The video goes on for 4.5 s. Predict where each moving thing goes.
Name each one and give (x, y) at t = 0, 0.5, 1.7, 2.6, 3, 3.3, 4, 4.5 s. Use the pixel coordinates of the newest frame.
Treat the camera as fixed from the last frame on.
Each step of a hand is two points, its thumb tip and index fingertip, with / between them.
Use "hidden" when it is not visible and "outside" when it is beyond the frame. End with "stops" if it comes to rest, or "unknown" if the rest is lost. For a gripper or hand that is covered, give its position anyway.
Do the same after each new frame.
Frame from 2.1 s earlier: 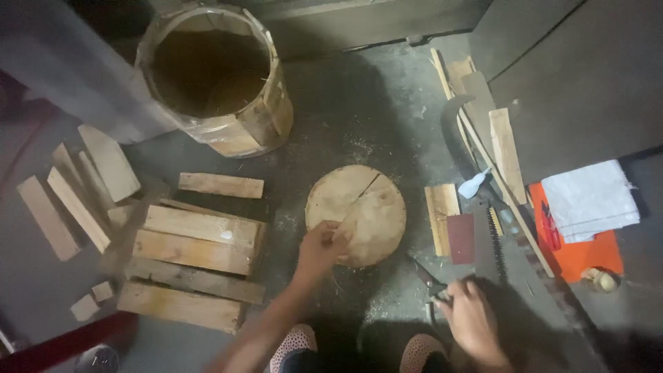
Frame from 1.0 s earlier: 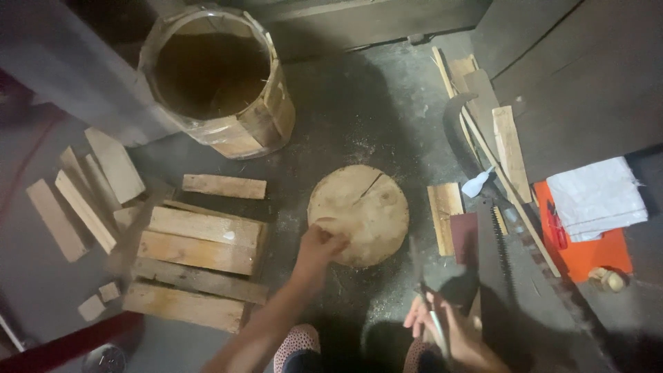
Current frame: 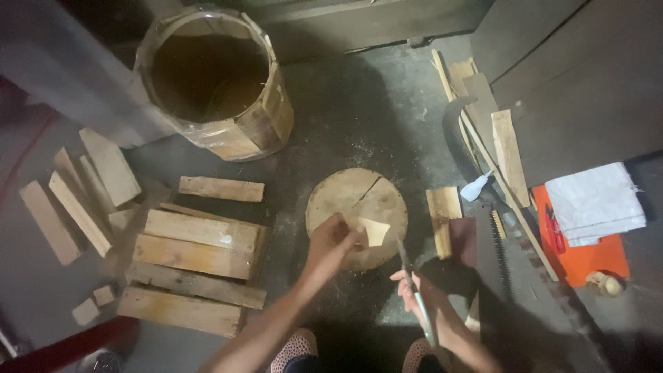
large metal scissors: (413, 286) (399, 284) (404, 278) (421, 235) (419, 242) (446, 243) (398, 273) (408, 270)
thin wedge-shaped wood piece: (372, 230) (369, 229) (374, 239) (391, 209) (390, 221) (375, 216) (348, 199) (376, 215)
left hand: (360, 231)/(355, 235) (362, 234)/(359, 231) (369, 244)/(360, 237) (387, 214)/(376, 207) (387, 225)/(379, 215) (373, 222)/(363, 214) (339, 200)/(336, 191) (371, 220)/(367, 224)
right hand: (401, 290)/(393, 282) (388, 287)/(387, 283) (395, 280)/(388, 260) (416, 243)/(415, 259) (414, 242)/(409, 269) (442, 241)/(424, 262) (392, 284)/(398, 296) (398, 279)/(398, 264)

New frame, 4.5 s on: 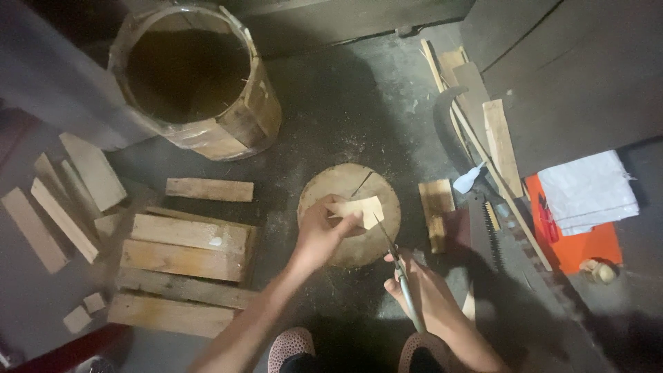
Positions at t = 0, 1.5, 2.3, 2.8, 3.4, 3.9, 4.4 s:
large metal scissors: (398, 266) (389, 273) (386, 278) (374, 279) (376, 278) (381, 280) (408, 269)
thin wedge-shaped wood piece: (363, 211) (355, 224) (357, 244) (357, 255) (361, 254) (369, 261) (359, 261)
left hand: (358, 217)/(354, 221) (356, 230)/(350, 227) (355, 250)/(348, 242) (350, 265)/(349, 255) (355, 262)/(353, 254) (364, 267)/(359, 255) (350, 266)/(351, 260)
right hand: (387, 276)/(388, 259) (379, 281)/(377, 271) (376, 285)/(376, 281) (367, 285)/(372, 302) (370, 279)/(369, 302) (378, 286)/(371, 296) (403, 269)/(397, 283)

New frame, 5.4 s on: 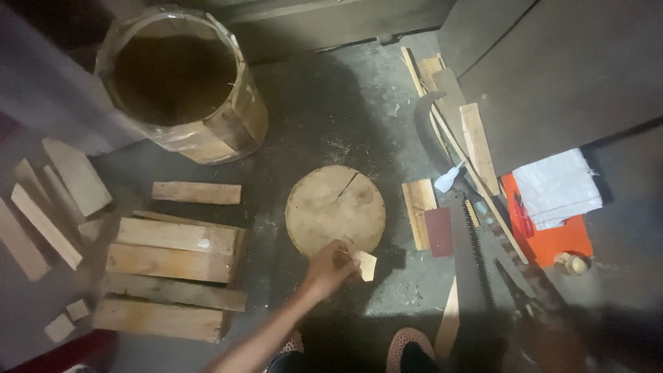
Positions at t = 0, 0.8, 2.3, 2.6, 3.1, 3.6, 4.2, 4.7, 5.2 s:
thin wedge-shaped wood piece: (364, 263) hidden (419, 270) stops
round wooden disc with a crack: (335, 214) (335, 214) (336, 220) (356, 220) (350, 222) (340, 214) (343, 219) (352, 221) (346, 217)
left hand: (356, 265)/(352, 256) (311, 235)/(295, 209) (295, 221)/(290, 212) (314, 218)/(306, 207) (312, 217)/(303, 207) (296, 211)/(289, 199) (296, 214)/(295, 201) (308, 208)/(302, 194) (306, 211)/(298, 200)
right hand: (527, 352)/(536, 338) (377, 267)/(382, 243) (404, 190)/(396, 199) (402, 235)/(408, 222) (398, 241)/(400, 226) (387, 233)/(392, 220) (377, 201)/(377, 193) (383, 222)/(388, 211) (394, 202)/(388, 209)

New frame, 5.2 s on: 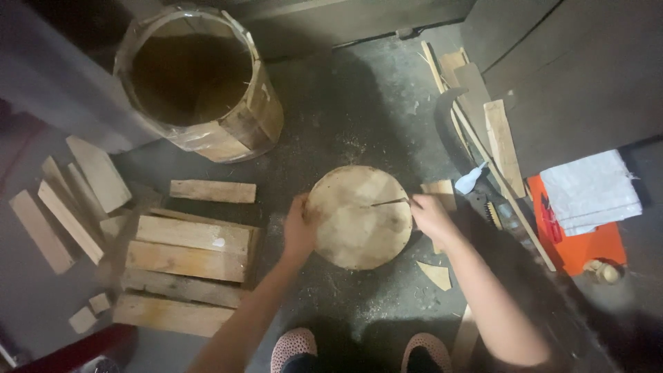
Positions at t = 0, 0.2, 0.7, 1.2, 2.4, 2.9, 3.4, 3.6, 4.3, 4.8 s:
round wooden disc with a crack: (359, 217) (353, 226) (326, 230) (354, 226) (362, 221) stops
left hand: (319, 209)/(310, 197) (313, 218)/(304, 208) (282, 224)/(274, 209) (312, 222)/(304, 210) (323, 223)/(312, 214) (323, 227)/(309, 218) (366, 232)/(364, 203) (370, 234)/(365, 203) (369, 228)/(366, 204) (370, 227)/(371, 194)
right hand: (409, 202)/(403, 208) (409, 213)/(406, 213) (394, 221)/(390, 208) (412, 221)/(411, 212) (409, 233)/(417, 217) (410, 231)/(415, 214) (411, 230)/(416, 215) (410, 232)/(414, 212) (409, 225)/(414, 210) (410, 216)/(413, 207)

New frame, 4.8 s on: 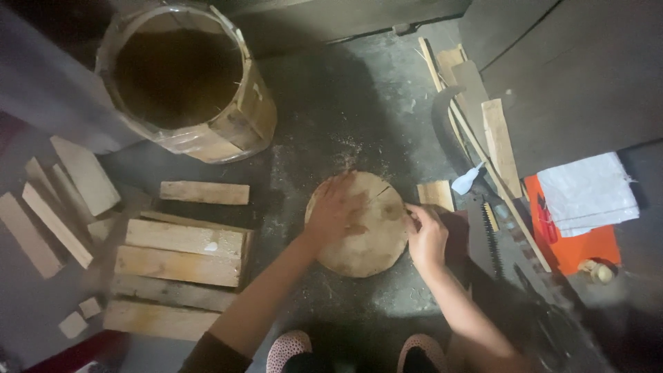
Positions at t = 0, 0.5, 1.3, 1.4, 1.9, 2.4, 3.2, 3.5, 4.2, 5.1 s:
left hand: (364, 229)/(365, 196) (364, 222)/(368, 196) (368, 225)/(362, 179) (364, 223)/(367, 188) (372, 212)/(372, 193) (374, 211)/(373, 192) (371, 232)/(384, 210) (372, 233)/(383, 209) (372, 232)/(384, 208) (367, 206)/(382, 205)
right hand: (404, 217)/(407, 207) (406, 216)/(405, 204) (400, 218)/(402, 208) (401, 214)/(405, 204) (400, 206)/(406, 202) (398, 209)/(404, 200) (402, 201)/(408, 199) (404, 212)/(404, 198) (424, 196)/(431, 194) (465, 183)/(477, 187)

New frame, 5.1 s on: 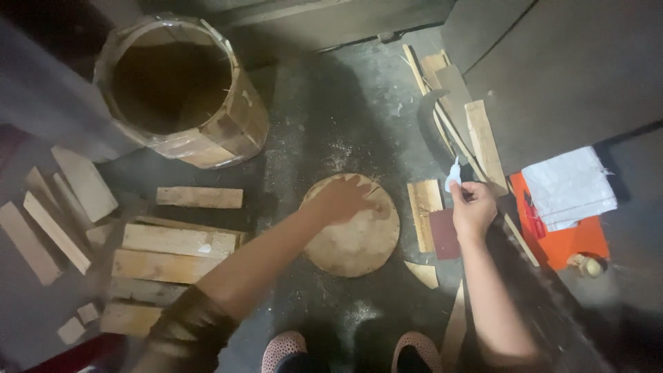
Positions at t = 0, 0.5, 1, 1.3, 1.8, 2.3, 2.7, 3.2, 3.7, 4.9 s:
small white glue bottle: (454, 178) (430, 188) (404, 193) (405, 179) (418, 183) (404, 212) (392, 217) (387, 228) (386, 227) (379, 214)
left hand: (355, 208)/(370, 207) (362, 251)/(376, 211) (362, 247)/(372, 210) (362, 248)/(372, 213) (329, 210)/(329, 188) (346, 222)/(342, 190) (348, 212)/(352, 189) (351, 197)/(360, 187) (353, 197)/(362, 188) (368, 221)/(360, 193)
right hand: (450, 184)/(462, 188) (433, 196)/(439, 195) (402, 203)/(410, 194) (402, 184)/(413, 176) (411, 190)/(425, 184) (397, 218)/(407, 219) (383, 224)/(398, 222) (379, 235)/(391, 229) (380, 234)/(392, 229) (383, 226)/(386, 217)

